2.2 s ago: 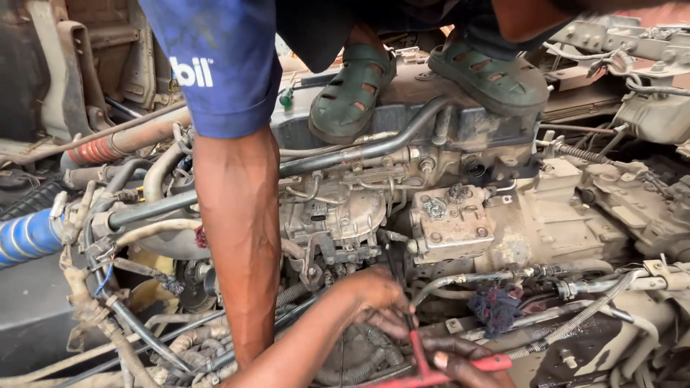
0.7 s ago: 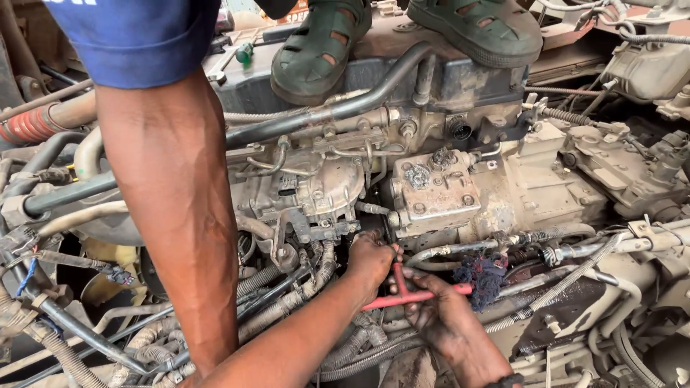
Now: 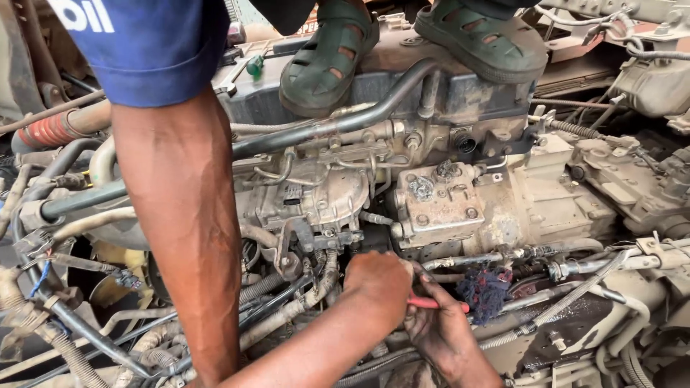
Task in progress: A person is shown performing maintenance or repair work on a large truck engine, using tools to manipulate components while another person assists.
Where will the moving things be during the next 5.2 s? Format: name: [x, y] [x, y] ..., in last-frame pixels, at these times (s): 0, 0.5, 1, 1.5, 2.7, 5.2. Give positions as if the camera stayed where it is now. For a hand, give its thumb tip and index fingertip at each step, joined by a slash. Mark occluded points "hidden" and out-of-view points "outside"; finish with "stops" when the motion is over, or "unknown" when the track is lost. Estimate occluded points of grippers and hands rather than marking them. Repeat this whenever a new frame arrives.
red T-handle socket wrench: [412, 301] [407, 299] [413, 296] [401, 303] [403, 310] [412, 286]
left hand: [398, 315]/[391, 288] [388, 304]/[388, 295] [382, 297]/[386, 295] [377, 305]/[380, 296] [384, 322]/[393, 300] [383, 295]/[386, 283]
right hand: [426, 279]/[413, 267] [418, 283]/[407, 278] [423, 279]/[410, 264] [465, 276]/[430, 268] [469, 272]/[458, 297] unknown

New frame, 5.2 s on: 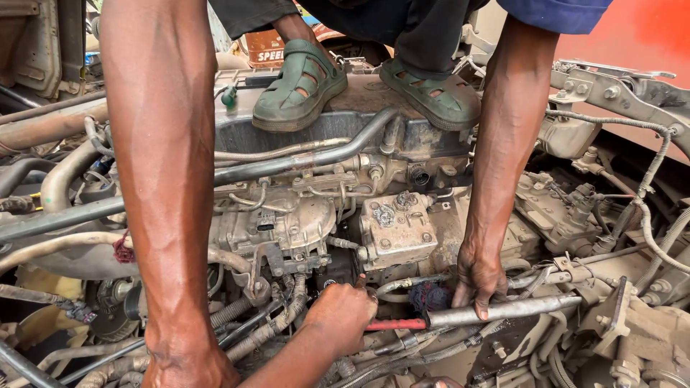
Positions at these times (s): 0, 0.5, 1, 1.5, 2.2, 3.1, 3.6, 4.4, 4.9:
red T-handle socket wrench: [379, 324] [375, 326] [377, 327] [378, 327] [379, 325] [386, 317] [394, 313] [371, 315] [390, 313]
grey metal pipe with flared end: [501, 310] [501, 310] [501, 310] [455, 313] [467, 304] [491, 266] [605, 73] stops
left hand: [350, 335]/[353, 322] [352, 335]/[354, 321] [355, 339]/[358, 324] [352, 342]/[356, 327] [356, 330]/[357, 325] [371, 333]/[382, 307] [388, 332]/[391, 290] [363, 308]/[380, 287] [363, 284]/[380, 289]

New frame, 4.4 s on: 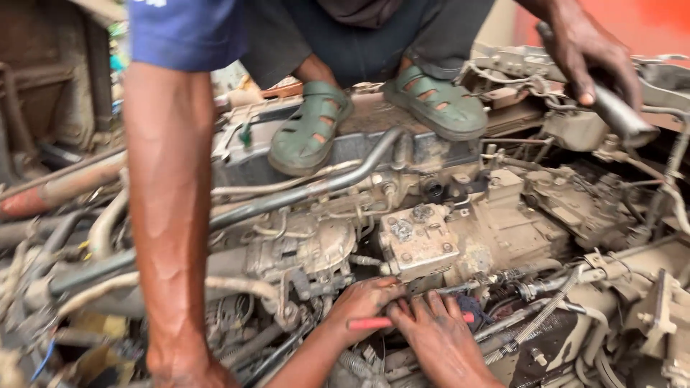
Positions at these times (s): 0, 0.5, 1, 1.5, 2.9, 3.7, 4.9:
red T-handle socket wrench: [395, 320] [414, 317] [412, 307] [411, 314] [417, 313] [410, 308] [402, 317]
left hand: [387, 315]/[402, 292] [384, 291]/[401, 294] [385, 288]/[396, 292] [378, 289]/[392, 291] [379, 288]/[404, 281] [391, 295]/[406, 285] [363, 296]/[397, 287]
right hand: [419, 326]/[402, 305] [470, 315]/[462, 334] [426, 305]/[419, 312] [418, 371]/[391, 330] [405, 360]/[396, 342] [460, 324]/[438, 307] [441, 313]/[447, 303]

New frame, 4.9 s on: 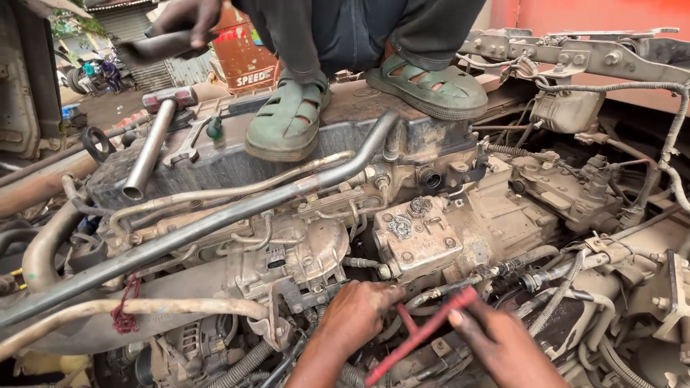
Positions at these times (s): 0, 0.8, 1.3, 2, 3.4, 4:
red T-handle socket wrench: [413, 328] [406, 321] [401, 311] [415, 327] [407, 322] [410, 328]
left hand: [368, 309]/[405, 296] [395, 310]/[400, 303] [394, 309]/[403, 297] [372, 309]/[397, 298] stops
right hand: [455, 318]/[458, 305] [465, 364]/[455, 354] [397, 340]/[376, 317] [438, 327]/[453, 289] [463, 378]/[445, 365] [419, 314]/[431, 289]

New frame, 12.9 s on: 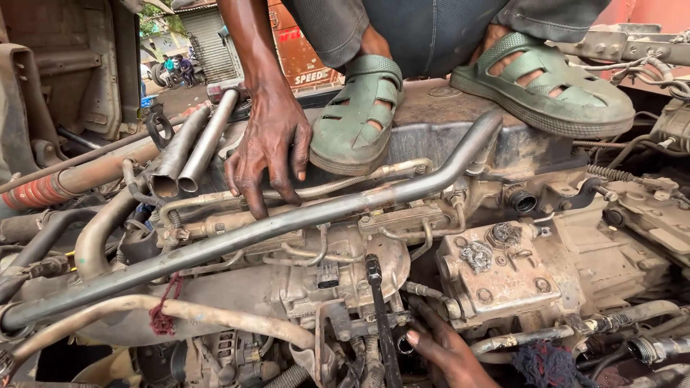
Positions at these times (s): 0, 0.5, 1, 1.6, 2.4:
small metal bolt: hidden hidden [644, 228] [620, 228] hidden

